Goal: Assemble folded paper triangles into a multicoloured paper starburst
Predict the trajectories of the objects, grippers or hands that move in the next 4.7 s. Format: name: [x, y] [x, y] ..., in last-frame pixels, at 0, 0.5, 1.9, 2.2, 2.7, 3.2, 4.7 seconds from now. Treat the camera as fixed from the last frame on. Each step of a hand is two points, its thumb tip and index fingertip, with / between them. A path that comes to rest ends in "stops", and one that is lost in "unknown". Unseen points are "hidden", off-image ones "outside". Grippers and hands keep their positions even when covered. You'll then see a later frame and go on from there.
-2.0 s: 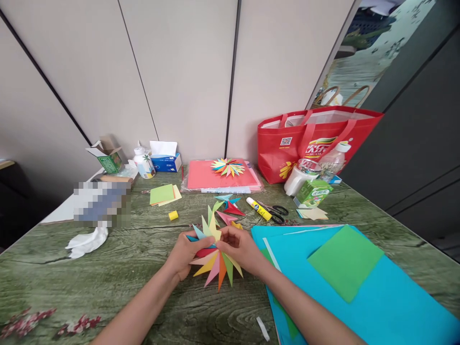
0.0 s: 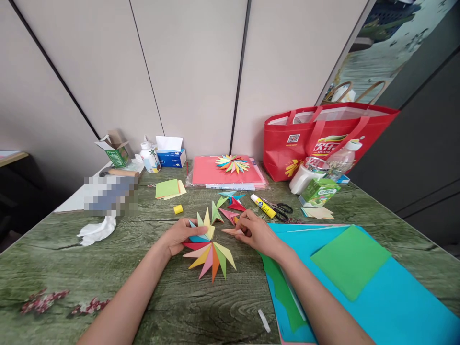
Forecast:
peach folded paper triangle: [232, 232] [230, 220] [222, 225] stops
green folded paper triangle: [221, 201] [221, 201] [220, 202] [223, 201] [228, 200] [241, 223] [230, 238]
right hand: [238, 235]/[237, 232] [235, 223]/[231, 220] [231, 206]/[222, 206] [222, 206]/[216, 205] [227, 198]/[226, 197] [231, 229]/[229, 217] [261, 207]/[257, 205]

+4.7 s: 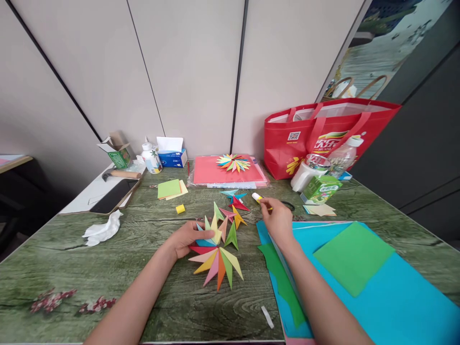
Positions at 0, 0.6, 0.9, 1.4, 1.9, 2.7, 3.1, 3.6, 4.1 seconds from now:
yellow glue stick: [264, 203] [249, 203] [242, 213] [236, 220] [236, 221] [235, 219] [235, 220] [233, 231] [231, 233]
right hand: [263, 205]/[259, 203] [252, 205]/[247, 199] [245, 212]/[244, 207] [236, 219]/[237, 215] [236, 220]/[238, 216] [235, 212]/[239, 216] [233, 217]/[237, 217] [230, 238]/[229, 228] [224, 238]/[225, 230]

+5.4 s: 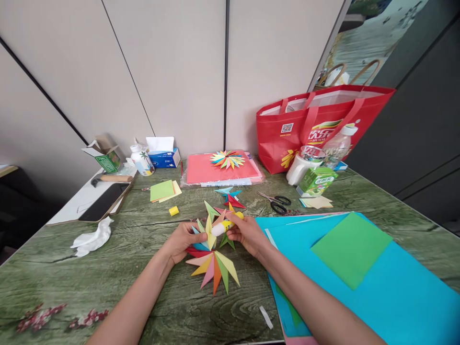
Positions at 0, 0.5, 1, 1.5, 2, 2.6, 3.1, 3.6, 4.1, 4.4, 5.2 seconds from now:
yellow glue stick: [227, 224] [224, 225] [224, 226] [226, 224] [228, 226] [237, 217] [258, 197] [262, 203] stops
green folded paper triangle: [227, 241] [227, 241] [227, 241] [227, 241] [227, 241] [227, 241] [227, 241] [227, 241] [226, 225] [215, 226] [216, 226]
right hand: [227, 213]/[225, 220] [226, 215]/[223, 223] [225, 215]/[222, 223] [224, 215]/[226, 219] [225, 228]/[231, 219] [238, 215]/[246, 206] [261, 201]/[262, 201] [230, 225]/[239, 228] [225, 234]/[231, 235] [220, 234]/[220, 228] [220, 230]/[217, 228]

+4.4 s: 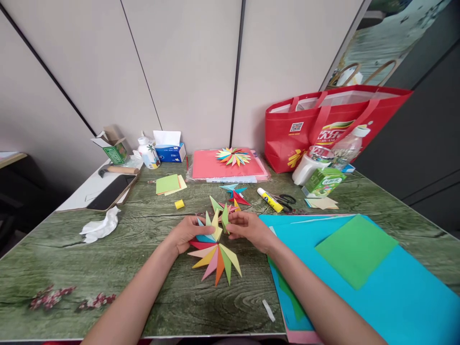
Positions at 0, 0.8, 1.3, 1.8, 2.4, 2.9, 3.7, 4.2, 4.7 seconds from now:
right hand: [226, 228]/[225, 222] [227, 224]/[223, 222] [223, 228]/[223, 224] [222, 229]/[223, 226] [220, 231]/[224, 226] [218, 233]/[224, 226] [217, 233]/[224, 226] [216, 234]/[224, 228] [215, 239]/[224, 233]

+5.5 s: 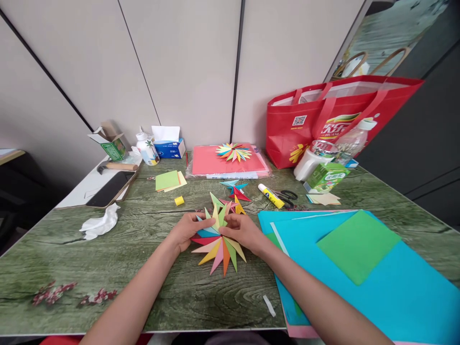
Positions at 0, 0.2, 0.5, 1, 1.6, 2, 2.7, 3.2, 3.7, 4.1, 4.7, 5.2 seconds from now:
multicoloured paper starburst: [221, 237] [225, 238] [225, 244] stops
green folded paper triangle: [221, 218] [223, 217] [216, 226] stops
yellow folded paper triangle: [239, 206] [239, 206] [239, 206] [239, 206] [239, 209] [246, 199] [247, 199] [249, 200] [253, 202] stops
light green folded paper triangle: [216, 200] [216, 200] [216, 200] [216, 200] [216, 200] [216, 200] [216, 200] [216, 200] [216, 203] [229, 200] [242, 188] [242, 188]
left hand: [217, 221]/[214, 222] [212, 219]/[213, 221] [213, 224]/[216, 223] [219, 237]/[215, 234] stops
right hand: [218, 230]/[221, 224] [221, 231]/[226, 232] [220, 241]/[216, 226] [222, 233]/[221, 225] [245, 209]/[238, 208] [245, 201]/[247, 200] [252, 203]/[246, 200] [243, 212]/[227, 210] [235, 215]/[221, 212] [239, 203]/[235, 203] [232, 216]/[220, 212] [230, 212]/[231, 211]

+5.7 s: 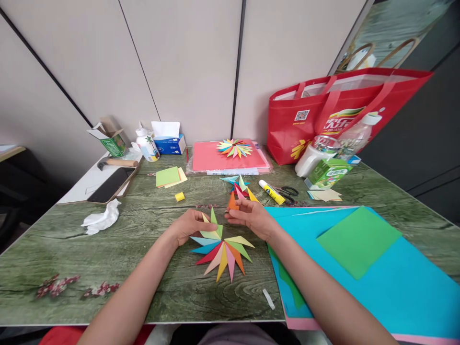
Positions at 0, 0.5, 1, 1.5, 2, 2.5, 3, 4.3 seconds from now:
yellow glue stick: [271, 192] [271, 192] [271, 192] [270, 191] [239, 202] [232, 215] stops
orange folded paper triangle: [232, 202] [232, 199] [230, 200] [219, 200] stops
right hand: [230, 212]/[231, 206] [233, 205]/[229, 203] [230, 206]/[227, 203] [270, 194]/[275, 187] [244, 198]/[244, 194] [232, 206]/[232, 201] stops

